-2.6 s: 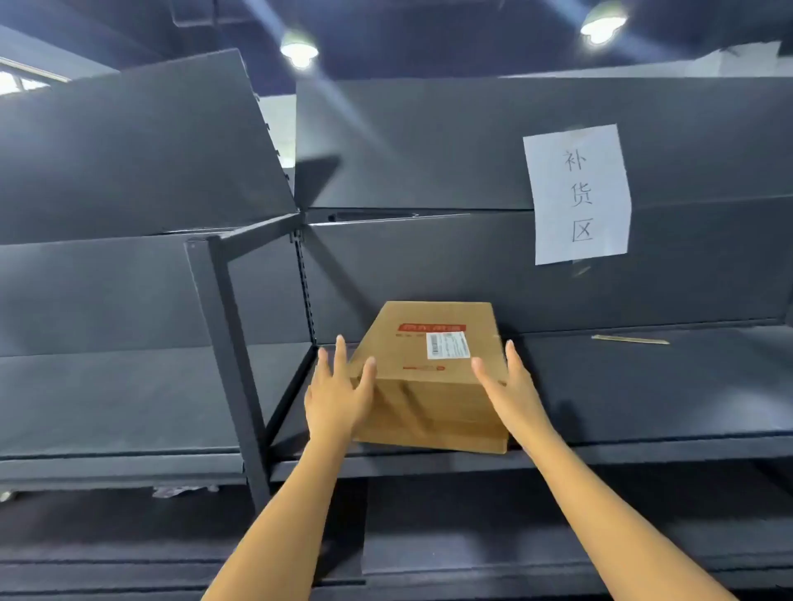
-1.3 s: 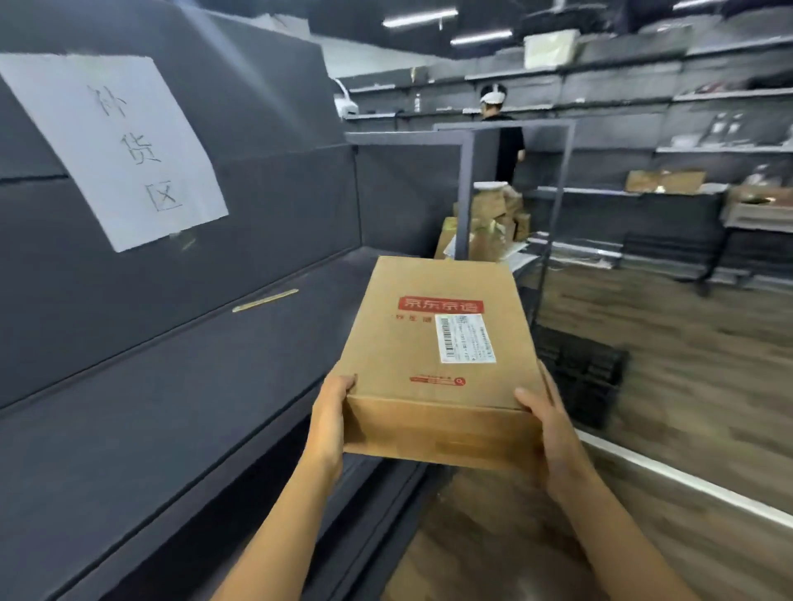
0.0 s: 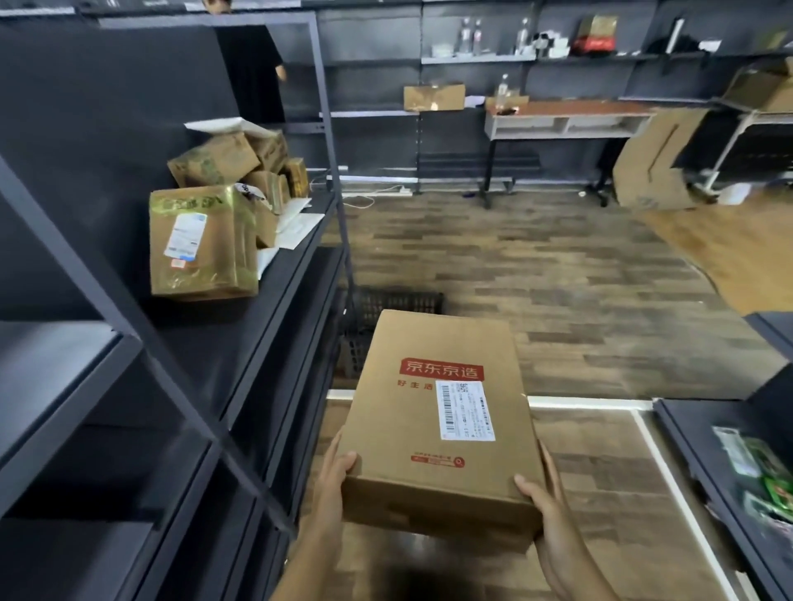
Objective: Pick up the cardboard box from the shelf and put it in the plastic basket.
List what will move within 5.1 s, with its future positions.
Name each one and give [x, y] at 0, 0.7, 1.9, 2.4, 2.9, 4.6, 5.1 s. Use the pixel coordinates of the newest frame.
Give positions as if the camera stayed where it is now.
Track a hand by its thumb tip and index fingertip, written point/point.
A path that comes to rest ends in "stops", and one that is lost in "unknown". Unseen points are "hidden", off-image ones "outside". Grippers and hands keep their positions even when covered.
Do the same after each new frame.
flat cardboard box with red logo: [440, 421] [370, 301] hidden [192, 248] [171, 224] hidden hidden
left hand: [357, 451]/[357, 437] [317, 325]/[315, 317] unknown
right hand: [509, 481]/[519, 439] [421, 319]/[420, 291] unknown

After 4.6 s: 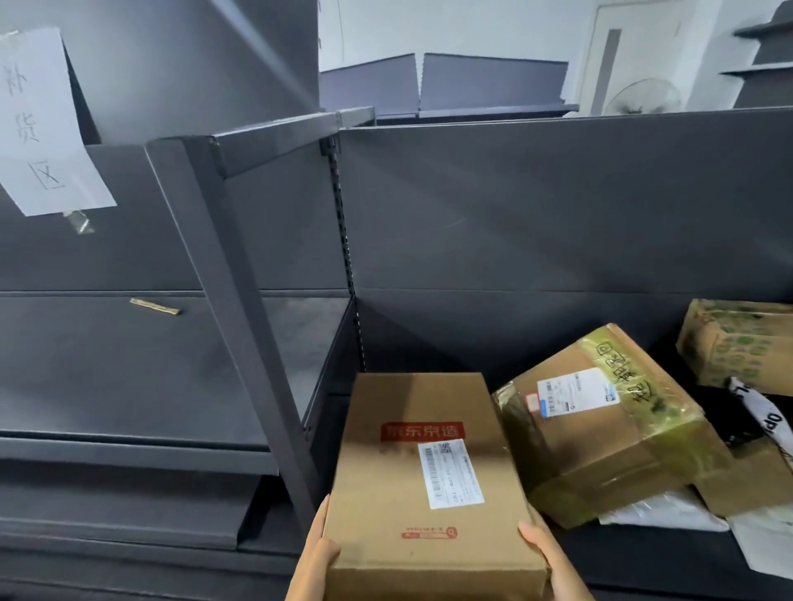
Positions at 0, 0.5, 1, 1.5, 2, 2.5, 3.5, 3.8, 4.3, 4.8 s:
flat cardboard box with red logo: hidden hidden [426, 462] [428, 450] [418, 445] stops
cardboard box with yellow tape: [607, 424] [607, 424] [607, 424] [607, 424] [607, 424] [598, 421] [598, 413] [628, 351] [593, 304] [551, 283]

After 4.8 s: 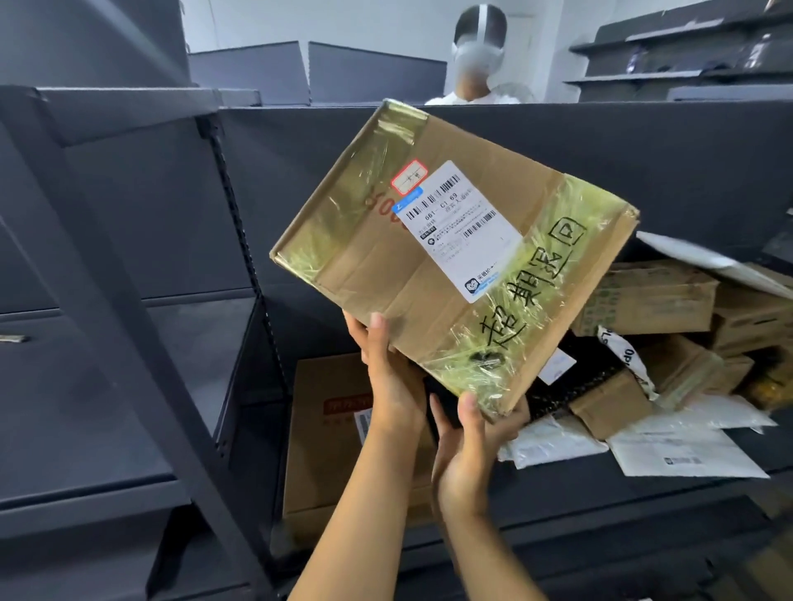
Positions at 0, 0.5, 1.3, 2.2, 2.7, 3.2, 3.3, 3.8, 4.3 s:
cardboard box with yellow tape: [456, 258] [397, 291] [393, 363] [530, 359] outside outside outside outside outside
left hand: [389, 310]/[377, 298] [312, 306]/[332, 293] [294, 351]/[329, 351] [424, 326]/[436, 323] outside outside outside outside outside
right hand: [455, 394]/[503, 371] [573, 321]/[551, 297] [459, 307]/[440, 306] [600, 347]/[600, 370] outside outside outside outside outside

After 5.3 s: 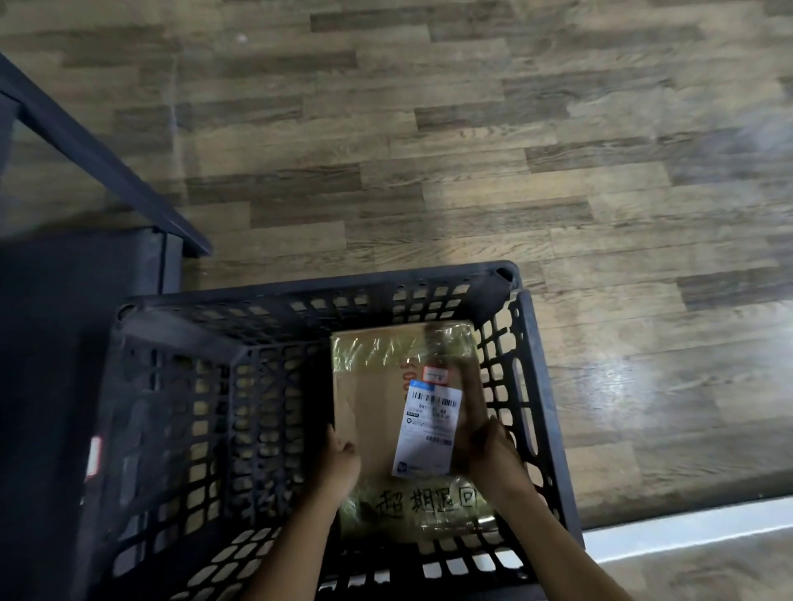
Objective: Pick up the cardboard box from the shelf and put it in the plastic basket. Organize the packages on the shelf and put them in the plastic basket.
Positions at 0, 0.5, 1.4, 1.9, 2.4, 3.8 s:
cardboard box with yellow tape: [411, 431] [377, 498] hidden hidden hidden hidden
left hand: [345, 441]/[323, 418] [160, 437]/[112, 407] unknown
right hand: [471, 446]/[484, 423] [367, 396]/[431, 314] unknown

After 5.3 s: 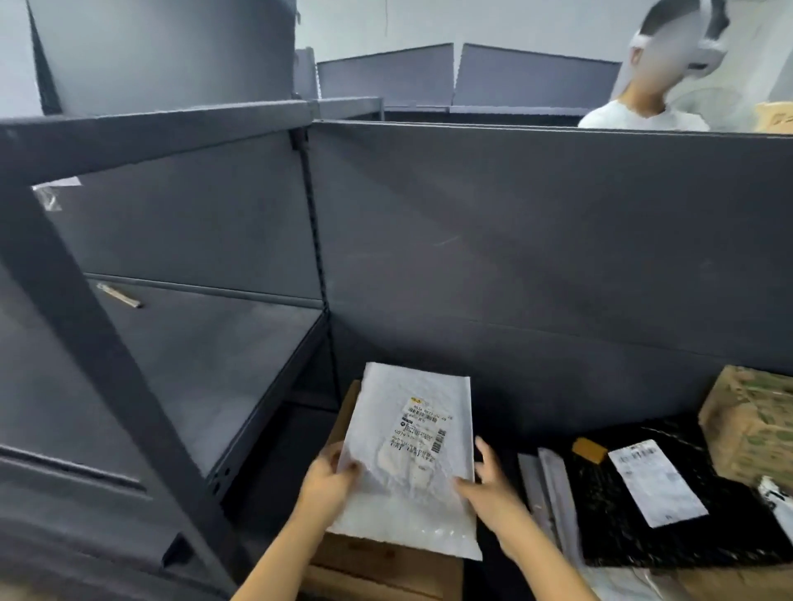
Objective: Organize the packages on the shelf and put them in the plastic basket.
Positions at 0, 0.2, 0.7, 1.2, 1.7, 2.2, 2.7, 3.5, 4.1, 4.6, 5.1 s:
white bubble mailer: [409, 456] [378, 476] [378, 454] [377, 456] [395, 418] stops
small cardboard box with green print: [752, 425] [752, 425] [752, 425] [752, 425] [752, 425] [752, 425] outside [760, 382] [590, 336] [588, 369] [524, 368]
left hand: [357, 455]/[349, 443] [321, 479]/[320, 457] [340, 476]/[339, 444] [353, 448]/[334, 414] [613, 460]/[588, 411] [755, 462]/[712, 409] [775, 453]/[769, 417] [671, 373]/[632, 289] [526, 366]/[552, 365] [556, 412]/[502, 349] [498, 374]/[525, 380]
right hand: [450, 480]/[459, 438] [418, 495]/[419, 455] [382, 485]/[405, 451] [396, 473]/[427, 441] [703, 538]/[765, 538] outside outside outside [694, 422]/[745, 361] [548, 417]/[686, 363] [552, 426]/[593, 364]

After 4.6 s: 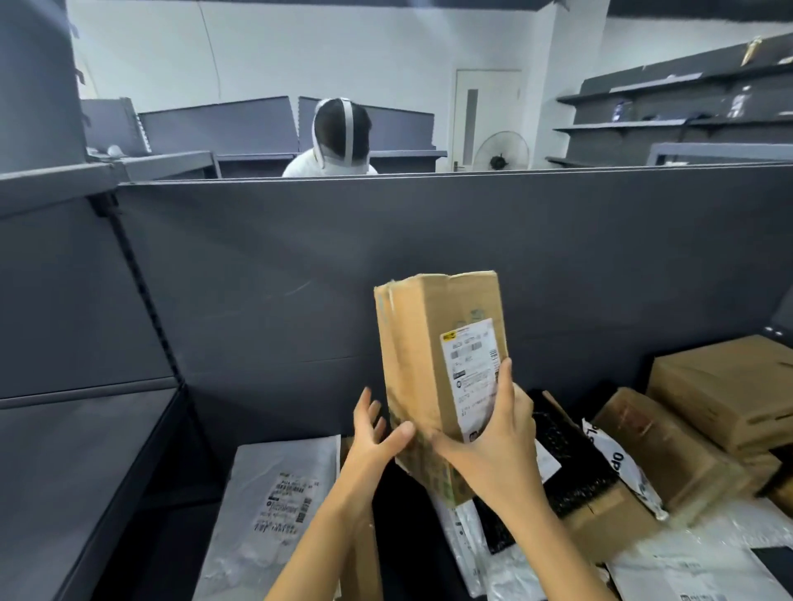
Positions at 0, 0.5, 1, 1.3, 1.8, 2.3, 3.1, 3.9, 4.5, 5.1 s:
small cardboard box with green print: [446, 378] [395, 391] [432, 417] [389, 421] [274, 464] [263, 482] [257, 477] stops
black bubble mailer: [551, 465] [551, 465] [551, 465] [551, 465] [551, 465] [551, 465] [551, 465] [534, 464] [513, 460] [472, 415]
left hand: [423, 427]/[374, 379] [371, 407]/[398, 404] [437, 434]/[391, 391] [340, 448]/[351, 432] [228, 468]/[249, 463] [226, 481]/[246, 484] [212, 431]/[182, 425] [519, 460]/[498, 427] [459, 466]/[442, 441] [423, 441]/[427, 426]
right hand: [419, 434]/[509, 354] [418, 443]/[441, 375] [479, 423]/[426, 428] [421, 421]/[389, 417] [286, 446]/[280, 444] [271, 464]/[272, 463] [370, 443]/[386, 439] [586, 492]/[586, 482] [536, 460]/[539, 467] [558, 476]/[549, 453]

